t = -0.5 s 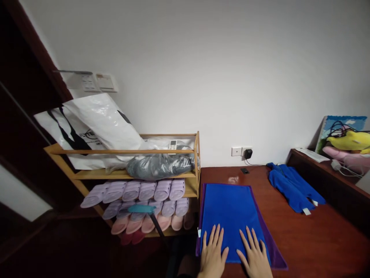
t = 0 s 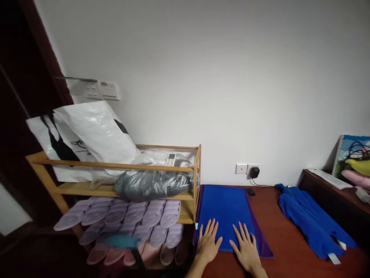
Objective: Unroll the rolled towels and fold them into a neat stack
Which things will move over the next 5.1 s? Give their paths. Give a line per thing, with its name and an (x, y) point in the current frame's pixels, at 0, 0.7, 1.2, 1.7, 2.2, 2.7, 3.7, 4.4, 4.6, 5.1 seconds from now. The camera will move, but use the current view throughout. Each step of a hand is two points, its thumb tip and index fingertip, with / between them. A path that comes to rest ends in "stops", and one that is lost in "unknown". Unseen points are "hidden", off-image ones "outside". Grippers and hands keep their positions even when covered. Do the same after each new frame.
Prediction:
blue towel with white tag: (305, 225) (305, 225) (307, 240) outside outside outside outside outside outside outside
left hand: (223, 239)/(219, 222) (223, 253)/(217, 235) (223, 258)/(219, 237) outside/(231, 265) outside outside outside outside outside outside
right hand: (233, 243)/(235, 226) (296, 244)/(295, 235) outside/(307, 277) outside outside outside unknown

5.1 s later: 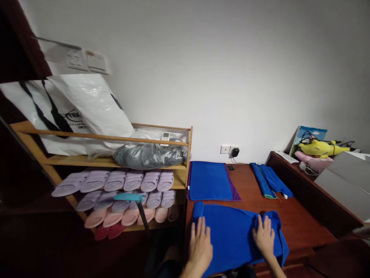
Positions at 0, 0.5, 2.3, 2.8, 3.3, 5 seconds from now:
blue towel with white tag: (234, 236) (230, 235) (239, 228) (247, 234) (244, 225) hidden
left hand: (211, 245)/(210, 227) (197, 231)/(195, 217) (195, 204)/(187, 210) (187, 190)/(186, 195) (187, 187)/(187, 189) unknown
right hand: (255, 228)/(260, 217) (254, 233)/(256, 222) (295, 226)/(293, 222) unknown

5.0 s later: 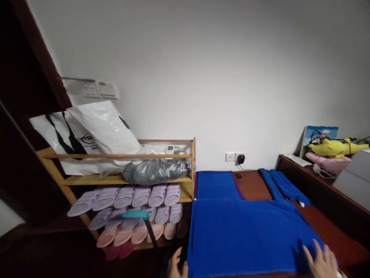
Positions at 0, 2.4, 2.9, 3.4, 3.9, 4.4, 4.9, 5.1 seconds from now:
blue towel with white tag: hidden (250, 233) (249, 224) (235, 198) (234, 202) (232, 203) (237, 206) (242, 216)

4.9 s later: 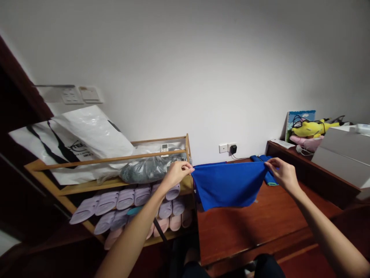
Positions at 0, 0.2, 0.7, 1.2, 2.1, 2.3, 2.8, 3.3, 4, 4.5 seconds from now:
stack of folded blue and purple towels: (198, 195) (198, 195) (198, 195) (198, 195) (198, 195) (198, 195) (219, 181) (222, 190) stops
blue towel with white tag: (228, 185) (232, 191) (233, 228) (224, 215) (221, 206) (222, 207) (227, 233) (229, 239) (229, 235) (229, 234)
left hand: (196, 170)/(193, 170) (192, 175)/(189, 177) (190, 196)/(187, 199) (201, 187)/(198, 183) (209, 191)/(206, 183) (209, 193)/(206, 186) (212, 211)/(209, 200) (212, 224)/(211, 212) (207, 211)/(204, 209) (205, 206)/(202, 209)
right hand: (265, 163)/(266, 164) (276, 168)/(278, 169) (268, 184)/(271, 185) (241, 177)/(241, 180) (230, 188)/(232, 182) unknown

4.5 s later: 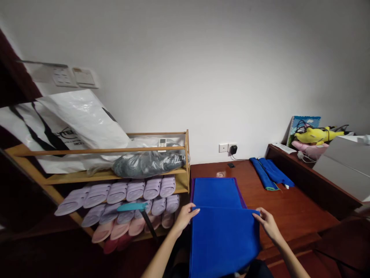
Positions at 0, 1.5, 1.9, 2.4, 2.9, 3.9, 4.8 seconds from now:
stack of folded blue and purple towels: (216, 192) (216, 192) (216, 192) (216, 192) (216, 192) (216, 192) (231, 194)
blue towel with white tag: (224, 240) (219, 209) (215, 205) (214, 198) (213, 197) (215, 200) (215, 196)
left hand: (201, 209)/(197, 212) (193, 171)/(194, 174) (197, 183)/(198, 177) (199, 186)/(197, 175) (208, 186)/(208, 179) (205, 205)/(209, 200) unknown
right hand: (253, 213)/(254, 215) (245, 177)/(246, 175) (232, 186)/(234, 177) (227, 188)/(233, 179) (217, 185)/(219, 179) (227, 204)/(221, 200) unknown

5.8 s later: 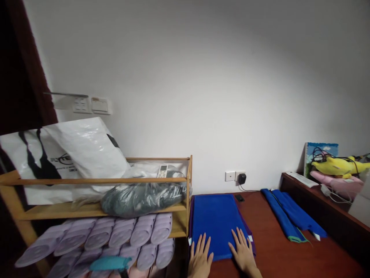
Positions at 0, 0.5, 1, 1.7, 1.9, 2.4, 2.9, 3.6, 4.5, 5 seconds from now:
blue towel with green trim: (282, 215) (282, 215) (279, 214) (292, 277) outside outside outside outside outside outside
left hand: (210, 253)/(211, 236) (210, 248)/(211, 233) (210, 247)/(211, 233) (212, 247)/(212, 232) (214, 257)/(216, 240) outside outside outside outside outside

